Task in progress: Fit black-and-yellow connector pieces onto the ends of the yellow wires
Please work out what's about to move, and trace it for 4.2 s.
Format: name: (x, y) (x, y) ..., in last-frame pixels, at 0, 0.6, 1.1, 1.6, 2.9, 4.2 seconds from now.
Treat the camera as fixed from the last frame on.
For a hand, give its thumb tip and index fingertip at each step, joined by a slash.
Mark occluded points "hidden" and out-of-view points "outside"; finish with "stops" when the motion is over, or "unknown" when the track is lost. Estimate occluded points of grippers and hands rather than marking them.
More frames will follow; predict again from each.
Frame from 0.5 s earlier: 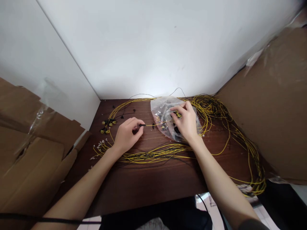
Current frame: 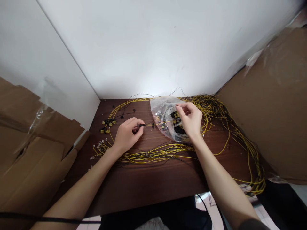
left hand: (142, 127)/(144, 126) (141, 127)/(143, 126) (140, 125)/(142, 124) (141, 125)/(142, 123) (141, 125)/(141, 121) (146, 127)/(146, 127)
right hand: (178, 107)/(176, 107) (193, 100)/(192, 103) (202, 100)/(201, 107) unknown

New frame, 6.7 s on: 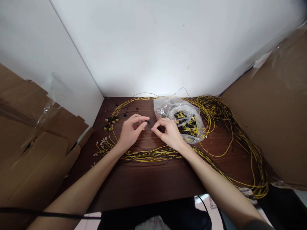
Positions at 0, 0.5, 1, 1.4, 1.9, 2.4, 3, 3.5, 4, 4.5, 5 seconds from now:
right hand: (153, 129)/(154, 131) (152, 127)/(150, 125) (154, 125)/(153, 125) (152, 126)/(152, 123) (152, 128)/(154, 131) (152, 126)/(154, 130) (153, 128)/(156, 132) (153, 128)/(156, 132) (155, 128)/(157, 131) (154, 127)/(153, 131) (167, 115)/(167, 110)

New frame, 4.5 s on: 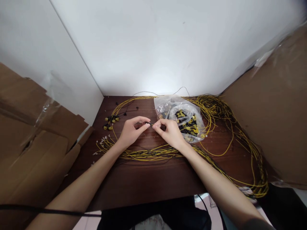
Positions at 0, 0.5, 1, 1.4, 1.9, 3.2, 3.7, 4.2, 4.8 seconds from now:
yellow wire with black end: (152, 125) (152, 126) (152, 126) (152, 124) (151, 127) (152, 130) (151, 130) (151, 131) (151, 127)
left hand: (150, 125)/(150, 122) (145, 121)/(145, 120) (147, 123)/(147, 120) (148, 124)/(149, 124) stops
right hand: (154, 126)/(153, 130) (167, 114)/(167, 109) (156, 123)/(153, 118) (152, 123)/(152, 123) (150, 125)/(148, 129) (151, 125)/(150, 125) (150, 125)/(149, 126) (150, 126)/(149, 127) (150, 125)/(150, 128)

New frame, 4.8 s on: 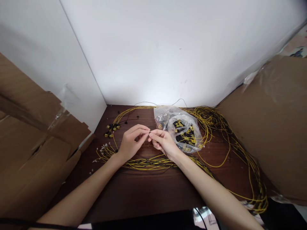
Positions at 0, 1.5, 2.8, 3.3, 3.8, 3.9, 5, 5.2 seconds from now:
yellow wire with black end: (151, 135) (157, 138) (151, 139) (152, 141) stops
black-and-yellow connector piece: hidden hidden (178, 123) (167, 122) (150, 130) (150, 130) (150, 131) (150, 133)
left hand: (148, 135)/(151, 135) (148, 133)/(150, 131) (145, 131)/(143, 127) (147, 133)/(148, 130) (148, 133)/(148, 130) (148, 134)/(149, 131) (150, 134)/(148, 134) (150, 136)/(148, 136)
right hand: (150, 134)/(149, 137) (172, 124)/(166, 123) (180, 123)/(178, 123) (170, 123)/(167, 121) (153, 132)/(153, 130) (153, 132)/(152, 131) (153, 132)/(152, 135) (153, 133)/(152, 135)

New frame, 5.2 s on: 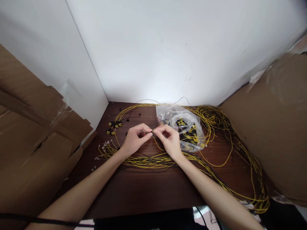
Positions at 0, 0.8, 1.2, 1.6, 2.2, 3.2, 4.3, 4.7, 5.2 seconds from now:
yellow wire with black end: (155, 140) (155, 141) (157, 140) (157, 141) (158, 140) (155, 136) (153, 126) (153, 134) (157, 104)
black-and-yellow connector piece: (153, 131) (152, 134) (153, 132) (154, 131) (155, 129) (154, 133) (140, 121) (141, 123) (115, 117)
left hand: (152, 134)/(151, 134) (153, 136)/(151, 138) (152, 135)/(152, 133) (149, 132)/(156, 131) (141, 127)/(148, 125) (154, 136)/(156, 134) (143, 124)/(146, 121) (144, 125)/(147, 123) (122, 113)/(124, 112)
right hand: (156, 131)/(155, 134) (154, 133)/(153, 135) (153, 134)/(151, 130) (153, 134)/(151, 130) (156, 131)/(153, 127) (152, 139)/(154, 138) (185, 123)/(179, 115) (156, 146)/(146, 143) (262, 89)/(247, 98)

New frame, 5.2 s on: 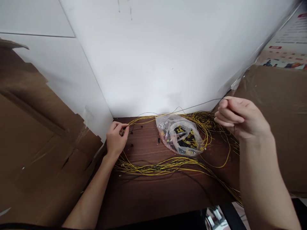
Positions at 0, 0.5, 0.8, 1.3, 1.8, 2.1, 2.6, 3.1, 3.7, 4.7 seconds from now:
yellow wire with black end: (156, 117) (153, 117) (146, 124) (147, 126) (144, 128) stops
black-and-yellow connector piece: (122, 131) hidden hidden hidden (132, 133) (128, 136) stops
left hand: (128, 127)/(129, 126) (124, 131)/(124, 131) (127, 131)/(127, 134) (135, 133)/(138, 132) (129, 133)/(130, 132) (122, 133)/(125, 133) (125, 140)/(125, 138) (123, 141)/(124, 136) (154, 145)/(155, 138) (162, 150)/(162, 153)
right hand: (226, 101)/(219, 107) (204, 99)/(201, 97) (182, 118)/(181, 114) (165, 141)/(159, 138) (173, 140)/(172, 139) (172, 143)/(172, 143) (170, 144)/(175, 147) (164, 154)/(165, 157) (159, 151)/(156, 147) (183, 127)/(184, 127)

